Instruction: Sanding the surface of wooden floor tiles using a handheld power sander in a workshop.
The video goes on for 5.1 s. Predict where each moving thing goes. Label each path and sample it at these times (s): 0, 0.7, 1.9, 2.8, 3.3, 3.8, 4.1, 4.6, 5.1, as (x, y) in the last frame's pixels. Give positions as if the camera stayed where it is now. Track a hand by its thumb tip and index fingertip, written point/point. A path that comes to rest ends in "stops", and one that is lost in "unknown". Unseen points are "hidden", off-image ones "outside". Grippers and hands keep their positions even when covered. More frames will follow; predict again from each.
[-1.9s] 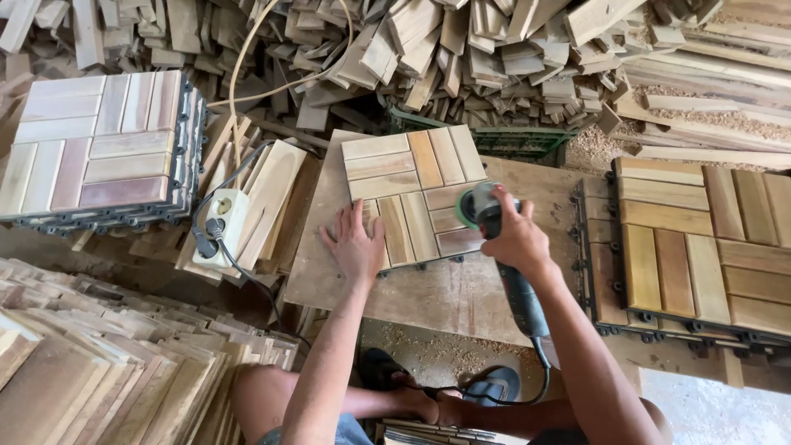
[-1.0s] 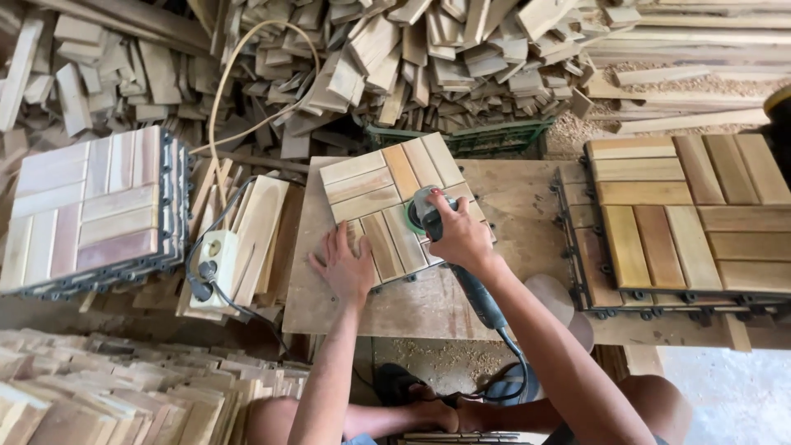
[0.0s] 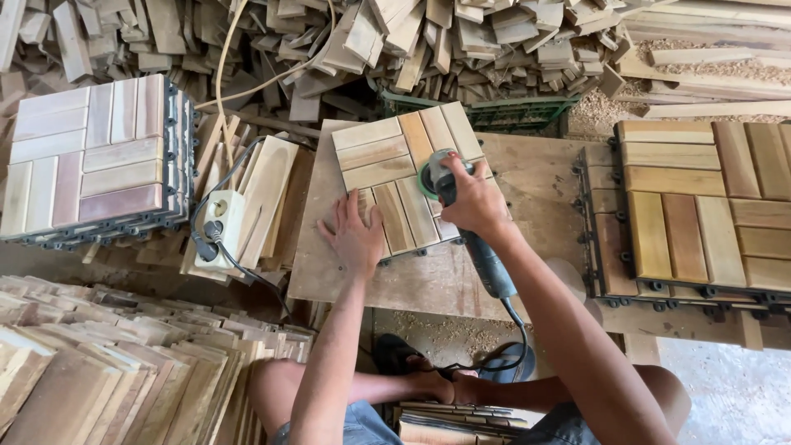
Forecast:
teal power sander with green disc: (471, 230) (494, 221) (455, 225) (510, 221) (459, 226) (494, 217) (514, 215) (501, 215) (465, 224)
right hand: (446, 211)/(444, 164) (471, 205)/(470, 156) (433, 209)/(427, 161) (489, 200)/(497, 150) (431, 205)/(429, 160) (469, 196)/(472, 151) (491, 195)/(498, 146) (477, 191)/(483, 151) (438, 207)/(435, 159)

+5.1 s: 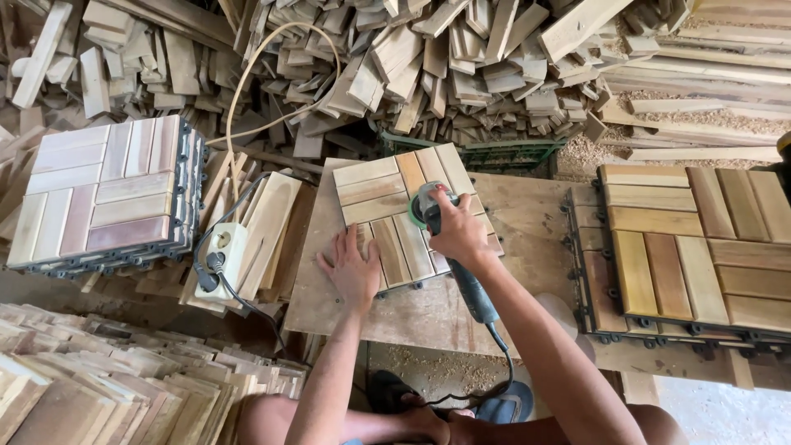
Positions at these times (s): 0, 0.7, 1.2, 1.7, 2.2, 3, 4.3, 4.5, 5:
teal power sander with green disc: (460, 257) (504, 249) (490, 249) (457, 257) (487, 252) (470, 258) (492, 256) (482, 255) (479, 253)
right hand: (434, 240)/(432, 196) (483, 228)/(487, 184) (468, 228)/(472, 187) (433, 240)/(429, 195) (464, 229)/(466, 187) (444, 236)/(446, 197) (472, 234)/(475, 192) (459, 237)/(460, 192) (456, 231)/(457, 190)

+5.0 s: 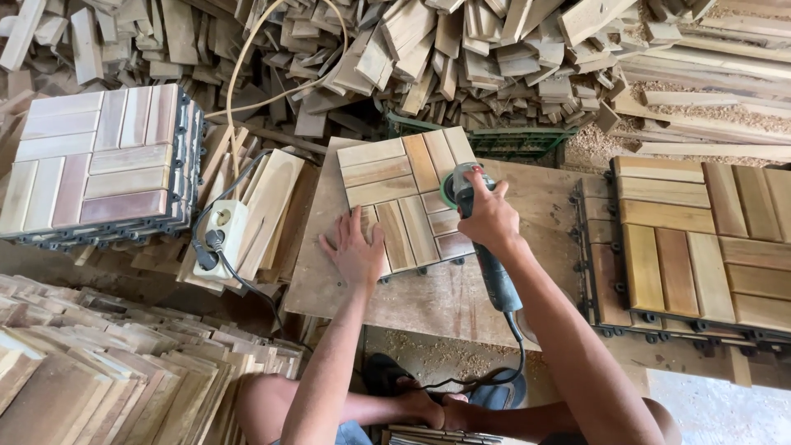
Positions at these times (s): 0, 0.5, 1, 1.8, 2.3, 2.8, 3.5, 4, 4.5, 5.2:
teal power sander with green disc: (486, 242) (506, 246) (505, 246) (502, 244) (506, 245) (492, 248) (515, 247) (499, 251) (465, 258) (510, 243)
right hand: (463, 219)/(466, 177) (485, 225)/(490, 179) (487, 226)/(490, 179) (484, 225)/(488, 177) (488, 225)/(491, 178) (471, 224)/(474, 182) (492, 224)/(499, 182) (480, 233)/(485, 190) (439, 237)/(438, 192) (489, 222)/(497, 176)

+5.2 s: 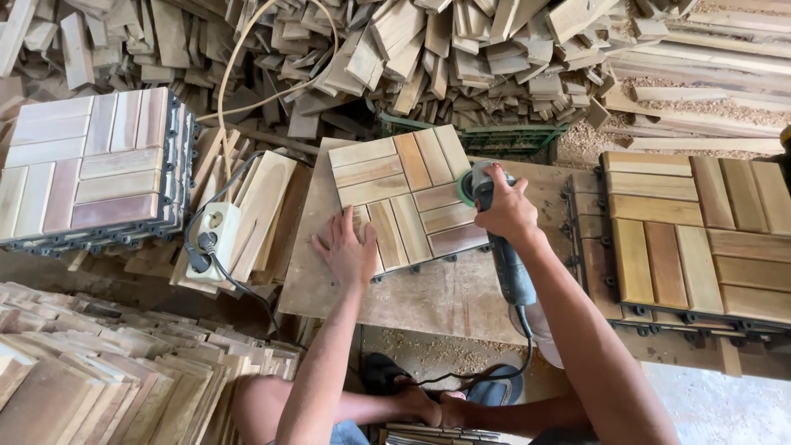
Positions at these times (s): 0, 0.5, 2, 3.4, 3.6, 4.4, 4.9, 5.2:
teal power sander with green disc: (501, 239) (459, 244) (487, 238) (497, 241) (499, 242) (515, 243) (529, 250) (574, 263)
right hand: (480, 218)/(486, 172) (430, 223)/(430, 182) (465, 218)/(469, 172) (476, 220)/(481, 176) (478, 222)/(482, 177) (494, 219)/(498, 176) (503, 229)/(506, 192) (552, 243)/(560, 201)

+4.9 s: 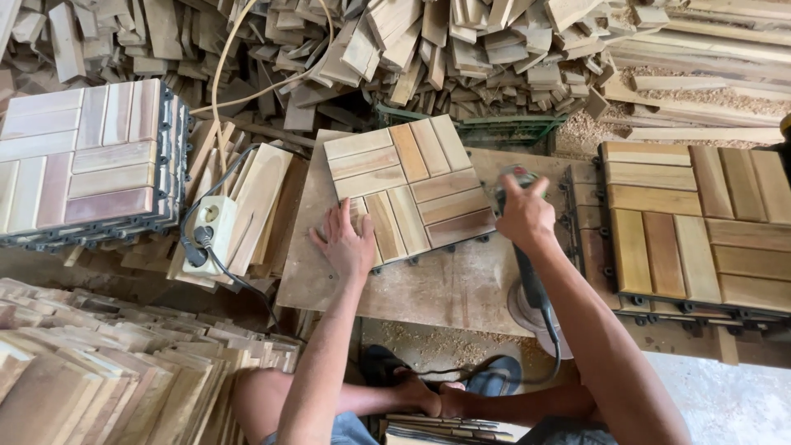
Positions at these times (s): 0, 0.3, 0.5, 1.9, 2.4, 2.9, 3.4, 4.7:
teal power sander with green disc: (528, 241) (572, 254) (582, 241) (505, 282) (508, 270) (468, 275) (508, 270) (489, 273)
square slatted wooden floor tile: (409, 184) (410, 190) (410, 186) (415, 216) stops
left hand: (369, 220)/(349, 202) (370, 221)/(349, 205) (373, 221)/(350, 201) (372, 251)/(356, 229) (372, 251)/(356, 229) (371, 247)/(355, 226) stops
right hand: (502, 220)/(505, 183) (551, 234)/(559, 192) (553, 213)/(571, 165) (475, 262)/(473, 214) (482, 253)/(484, 200) (440, 259)/(435, 207) (480, 251)/(483, 200) (458, 250)/(462, 205)

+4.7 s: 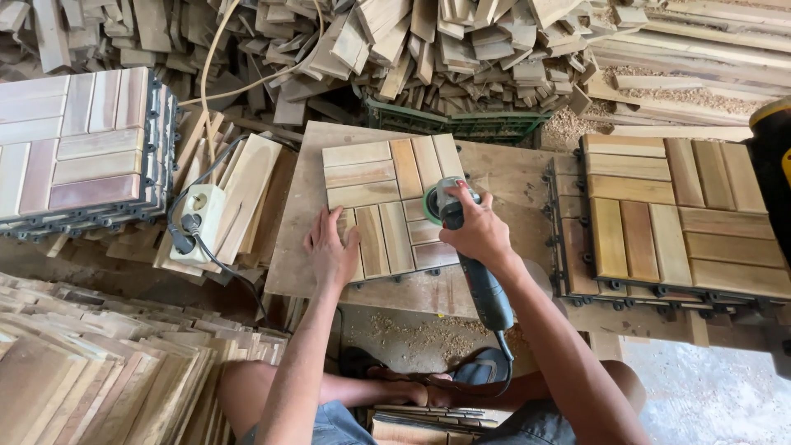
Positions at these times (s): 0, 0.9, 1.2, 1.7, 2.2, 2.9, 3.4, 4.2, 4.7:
teal power sander with green disc: (475, 258) (499, 252) (494, 252) (455, 263) (477, 262) (458, 271) (496, 269) (448, 287) (506, 279)
right hand: (445, 236)/(448, 193) (474, 226)/(486, 184) (469, 233)/(480, 185) (432, 243)/(431, 199) (453, 243)/(454, 200) (434, 252)/(429, 205) (474, 249)/(478, 202) (423, 267)/(418, 222) (485, 260)/(493, 210)

